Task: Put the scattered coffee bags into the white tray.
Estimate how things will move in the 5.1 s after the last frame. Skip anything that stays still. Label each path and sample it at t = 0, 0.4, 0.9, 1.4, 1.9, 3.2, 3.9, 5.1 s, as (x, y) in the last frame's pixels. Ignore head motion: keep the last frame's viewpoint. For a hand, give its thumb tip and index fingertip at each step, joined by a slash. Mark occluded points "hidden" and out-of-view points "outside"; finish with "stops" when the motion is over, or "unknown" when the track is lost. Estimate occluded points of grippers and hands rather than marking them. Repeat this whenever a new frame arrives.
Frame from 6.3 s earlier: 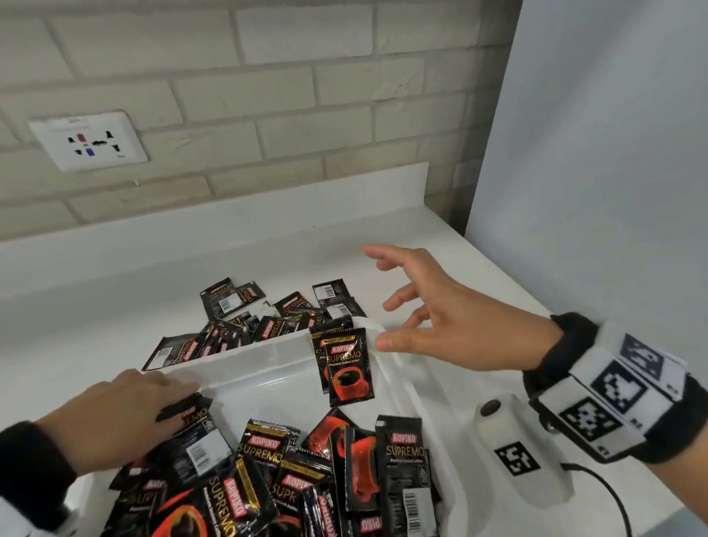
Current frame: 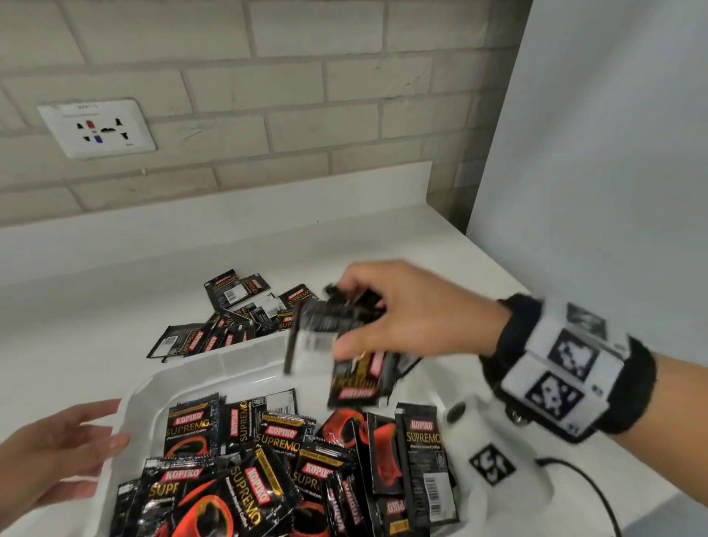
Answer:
white plastic tray: (293, 448) (291, 434) (306, 437) (306, 437) (306, 437) (306, 437) (283, 435) (276, 442)
handful of black coffee bags: (345, 349) (226, 411) (233, 474) hidden hidden hidden hidden hidden
loose pile of black coffee bags: (238, 316) (238, 316) (238, 316) (238, 316) (246, 316) (350, 309) (462, 357) (469, 372)
right hand: (324, 345)/(326, 307) (239, 413)/(206, 353) (237, 499)/(216, 407) (267, 307)/(255, 271) (333, 304)/(295, 281) (380, 323)/(329, 308) (470, 402)/(434, 342) (409, 408)/(384, 365)

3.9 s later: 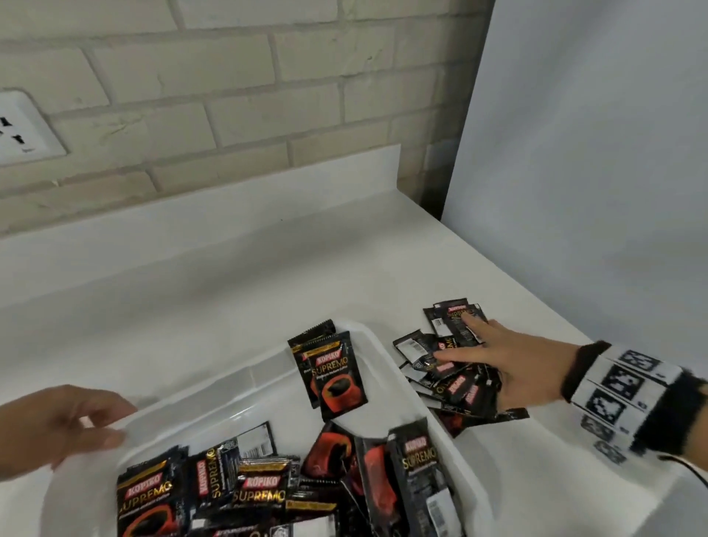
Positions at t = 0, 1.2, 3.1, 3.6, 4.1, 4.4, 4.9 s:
white plastic tray: (271, 465) (268, 513) stops
loose pile of black coffee bags: (459, 365) (470, 383) (520, 445) stops
handful of black coffee bags: hidden hidden (432, 510) (414, 529) (418, 519) stops
left hand: (107, 451)/(117, 436) (131, 514)/(162, 434) outside unknown
right hand: (472, 413)/(429, 352) (410, 431)/(377, 383) (431, 522)/(414, 509) outside/(395, 529) (500, 443)/(449, 363) (475, 458)/(415, 416) (501, 441)/(458, 438)

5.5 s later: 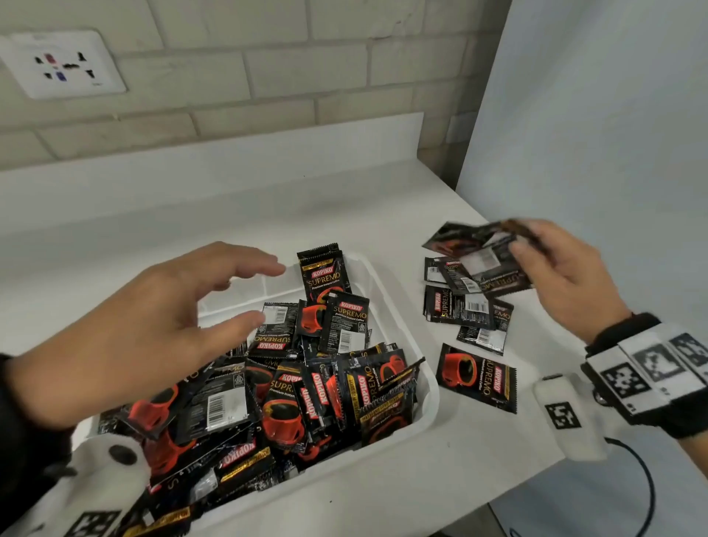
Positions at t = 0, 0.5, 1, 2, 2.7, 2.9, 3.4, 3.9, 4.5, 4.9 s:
handful of black coffee bags: (483, 252) (289, 299) (244, 375) hidden hidden hidden hidden hidden hidden hidden
handful of black coffee bags: (476, 376) (476, 376) (476, 376) (476, 376) (473, 376) (472, 323) (439, 272) (375, 218) (170, 325) (187, 339)
handful of black coffee bags: hidden hidden hidden hidden (438, 305) (438, 305) (438, 305) (438, 305) (438, 305) (463, 327)
left hand: (274, 327)/(298, 265) (242, 330)/(248, 264) (178, 405)/(172, 334) (161, 385)/(167, 311) (235, 355)/(254, 284) (259, 349)/(260, 284) (195, 416)/(204, 359) (234, 323)/(257, 239) (167, 327)/(155, 287) (121, 349)/(134, 310)
right hand: (503, 242)/(486, 228) (328, 287)/(304, 258) (256, 357)/(242, 343) (365, 218)/(343, 202) (461, 395)/(482, 367) (457, 348)/(470, 339) (431, 289)/(445, 265) (365, 220)/(365, 182) (451, 320)/(443, 295) (478, 366)/(469, 323)

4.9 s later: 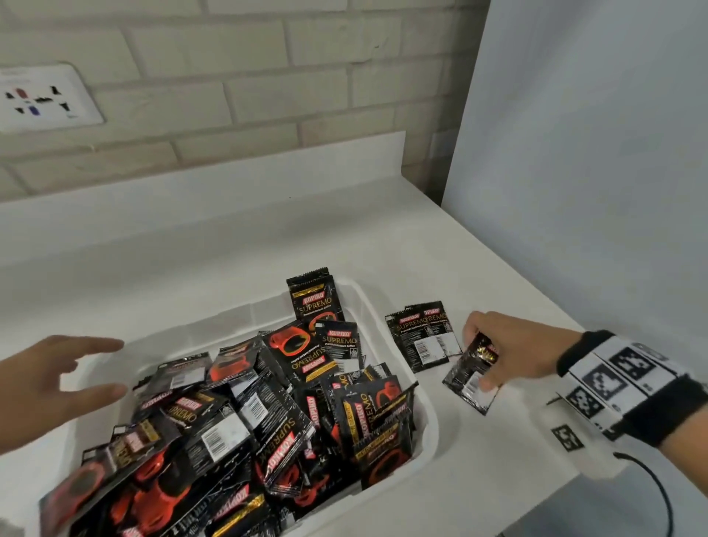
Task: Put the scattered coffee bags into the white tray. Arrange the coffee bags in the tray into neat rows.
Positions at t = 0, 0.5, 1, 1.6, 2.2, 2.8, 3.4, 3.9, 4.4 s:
handful of black coffee bags: (459, 360) (431, 349) (432, 348) (441, 315) (400, 270) (274, 480) (273, 486) stops
left hand: (100, 399)/(115, 352) (31, 436)/(30, 375) (64, 435)/(59, 379) unknown
right hand: (475, 389)/(463, 344) (431, 328)/(415, 296) (430, 357)/(415, 312) (435, 295)/(445, 290) (396, 246)/(423, 245) (250, 450)/(254, 430) (394, 442)/(361, 391) (377, 454)/(317, 359) (334, 351)/(317, 309)

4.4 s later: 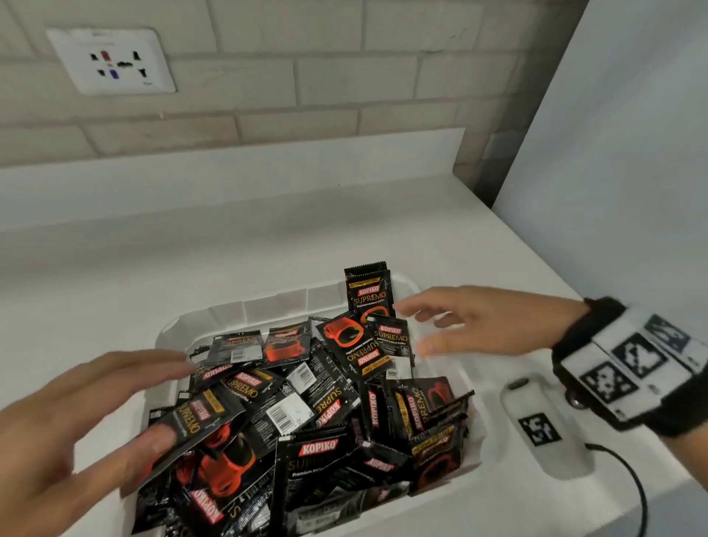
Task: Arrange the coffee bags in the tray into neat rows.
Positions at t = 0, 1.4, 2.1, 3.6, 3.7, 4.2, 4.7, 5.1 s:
fanned bunch of black coffee bags: (360, 345) (359, 370) (358, 362) (310, 283) (291, 257) (354, 299) (373, 329) (363, 357)
left hand: (76, 487)/(125, 407) (361, 387)/(366, 352) (354, 384)/(367, 329) (316, 300)/(310, 280) (280, 297)/(284, 267) (362, 332)/(351, 315) (396, 346)/(381, 316) (392, 396)/(375, 330)
right hand: (405, 352)/(380, 305) (364, 379)/(352, 341) (359, 395)/(349, 338) (369, 274)/(360, 242) (396, 264)/(382, 233) (404, 333)/(393, 252) (391, 336)/(385, 269) (364, 363)/(355, 257)

